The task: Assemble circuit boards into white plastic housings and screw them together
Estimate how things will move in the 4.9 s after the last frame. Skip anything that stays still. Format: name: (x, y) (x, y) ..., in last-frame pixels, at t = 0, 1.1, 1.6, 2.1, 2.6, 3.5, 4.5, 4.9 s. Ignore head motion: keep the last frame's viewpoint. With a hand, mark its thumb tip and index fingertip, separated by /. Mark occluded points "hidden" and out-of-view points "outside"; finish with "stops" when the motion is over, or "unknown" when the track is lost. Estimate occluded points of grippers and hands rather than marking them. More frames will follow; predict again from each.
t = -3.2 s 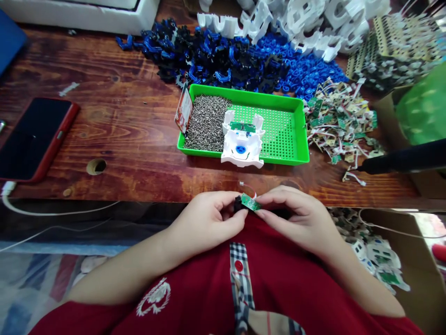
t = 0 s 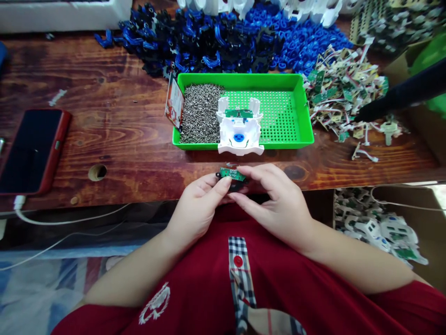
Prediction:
small green circuit board with black mount: (232, 175) (232, 177) (231, 176) (280, 114) (239, 108) (247, 147) (222, 181) (220, 179)
white plastic housing with green board: (240, 128) (240, 128) (240, 128) (240, 128) (229, 129) (239, 158) (228, 163) (226, 163)
left hand: (234, 180)/(241, 178) (233, 181)/(241, 180) (233, 179)/(243, 176) (212, 177)/(213, 174) (232, 147)/(229, 138) (241, 194)/(241, 138) (237, 184)/(234, 150) (233, 180)/(232, 153)
right hand: (237, 196)/(238, 171) (246, 194)/(238, 172) (237, 198)/(237, 173) (277, 149)/(292, 107) (241, 123)/(246, 102) (257, 174)/(259, 137) (249, 205)/(232, 176) (252, 203)/(236, 176)

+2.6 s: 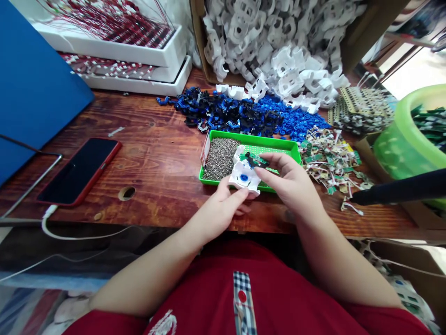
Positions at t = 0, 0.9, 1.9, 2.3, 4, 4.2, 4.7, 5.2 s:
small green circuit board with black mount: (256, 161) (263, 191) (240, 214) (238, 213) (247, 238) (249, 236) (248, 233) (249, 231)
white plastic housing with green board: (245, 173) (252, 197) (243, 200) (242, 199) (248, 231) (249, 228) (249, 226) (249, 223)
dark electric screwdriver: (411, 188) (411, 188) (411, 188) (411, 188) (395, 166) (372, 107) (352, 104) (357, 166)
left hand: (249, 189)/(245, 180) (254, 228)/(256, 182) (252, 219)/(250, 191) (249, 215)/(248, 192) (261, 248)/(258, 227) (263, 243)/(258, 225) (260, 237)/(257, 218) (261, 238)/(255, 218)
right hand: (257, 172)/(260, 157) (268, 212)/(273, 187) (261, 239)/(248, 212) (262, 238)/(252, 212) (429, 142)/(409, 131) (333, 116)/(321, 115) (311, 118)/(300, 121) (426, 126)/(352, 136)

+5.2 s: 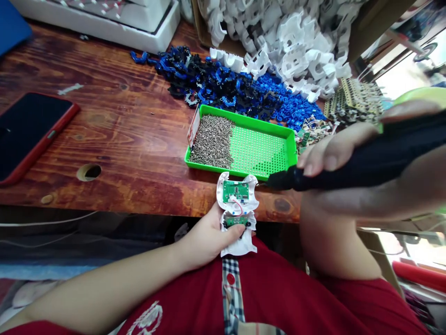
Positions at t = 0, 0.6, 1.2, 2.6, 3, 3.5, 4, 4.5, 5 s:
dark electric screwdriver: (376, 158) (362, 161) (390, 158) (357, 241) (348, 232) (348, 243) (352, 170) (355, 103) (354, 160)
left hand: (250, 228)/(244, 206) (249, 227)/(243, 203) (248, 228)/(243, 205) (248, 236)/(248, 201) (248, 236)/(247, 201) (248, 236)/(245, 198) (248, 237)/(246, 205) (247, 232)/(244, 204) (247, 233)/(247, 203)

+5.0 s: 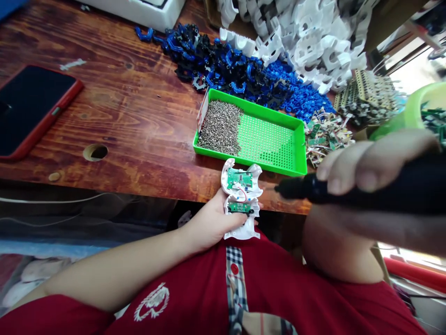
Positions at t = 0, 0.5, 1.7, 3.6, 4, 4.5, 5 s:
small green circuit board with black mount: (240, 207) (241, 207) (232, 200) (270, 128) (274, 126) (279, 130) (280, 133)
white plastic housing with green board: (241, 197) (242, 198) (236, 186) (270, 118) (274, 119) (278, 125) (281, 126)
dark electric screwdriver: (379, 133) (370, 205) (439, 109) hidden hidden hidden hidden
left hand: (252, 219)/(253, 190) (252, 219)/(251, 193) (245, 208)/(243, 178) (283, 138)/(274, 112) (295, 129)/(275, 111) (300, 128)/(279, 105) (301, 132)/(282, 110)

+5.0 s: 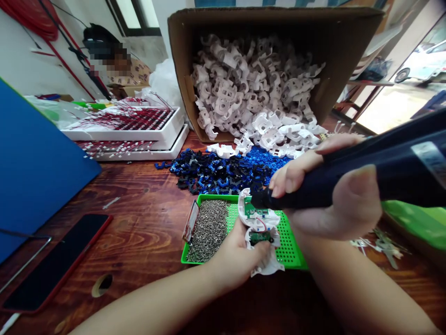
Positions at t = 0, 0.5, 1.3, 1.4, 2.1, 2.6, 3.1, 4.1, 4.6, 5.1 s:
small green circuit board with black mount: (261, 237) (261, 236) (252, 228) (247, 224) (241, 217) (244, 219) stops
white plastic housing with green board: (260, 230) (260, 231) (251, 219) (245, 216) (238, 207) (240, 209) stops
dark electric screwdriver: (366, 172) (381, 159) outside outside (335, 175) (334, 178) (371, 214) (317, 188) (316, 197) (355, 194)
left hand: (275, 241)/(261, 207) (276, 240)/(262, 209) (268, 233)/(261, 214) (262, 227)/(256, 210) (255, 219)/(249, 204) (261, 226)/(252, 205) (261, 228)/(254, 210) (264, 225)/(258, 200) (259, 230)/(258, 202) (259, 228)/(255, 206)
right hand: (357, 169)/(329, 154) (340, 169)/(305, 162) (414, 166)/(369, 151) (381, 168)/(355, 158) (298, 188)/(298, 184) (296, 191)/(296, 186) (381, 198)/(362, 183) (300, 188)/(285, 174) (282, 196)/(279, 185) (324, 191)/(306, 175)

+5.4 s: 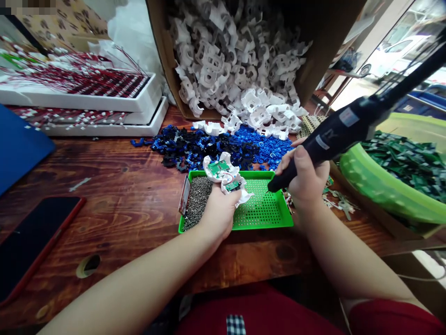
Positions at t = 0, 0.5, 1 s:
dark electric screwdriver: (328, 141) (317, 144) (317, 145)
right hand: (297, 150)/(295, 147) (288, 156)/(287, 153) (289, 155)/(288, 153)

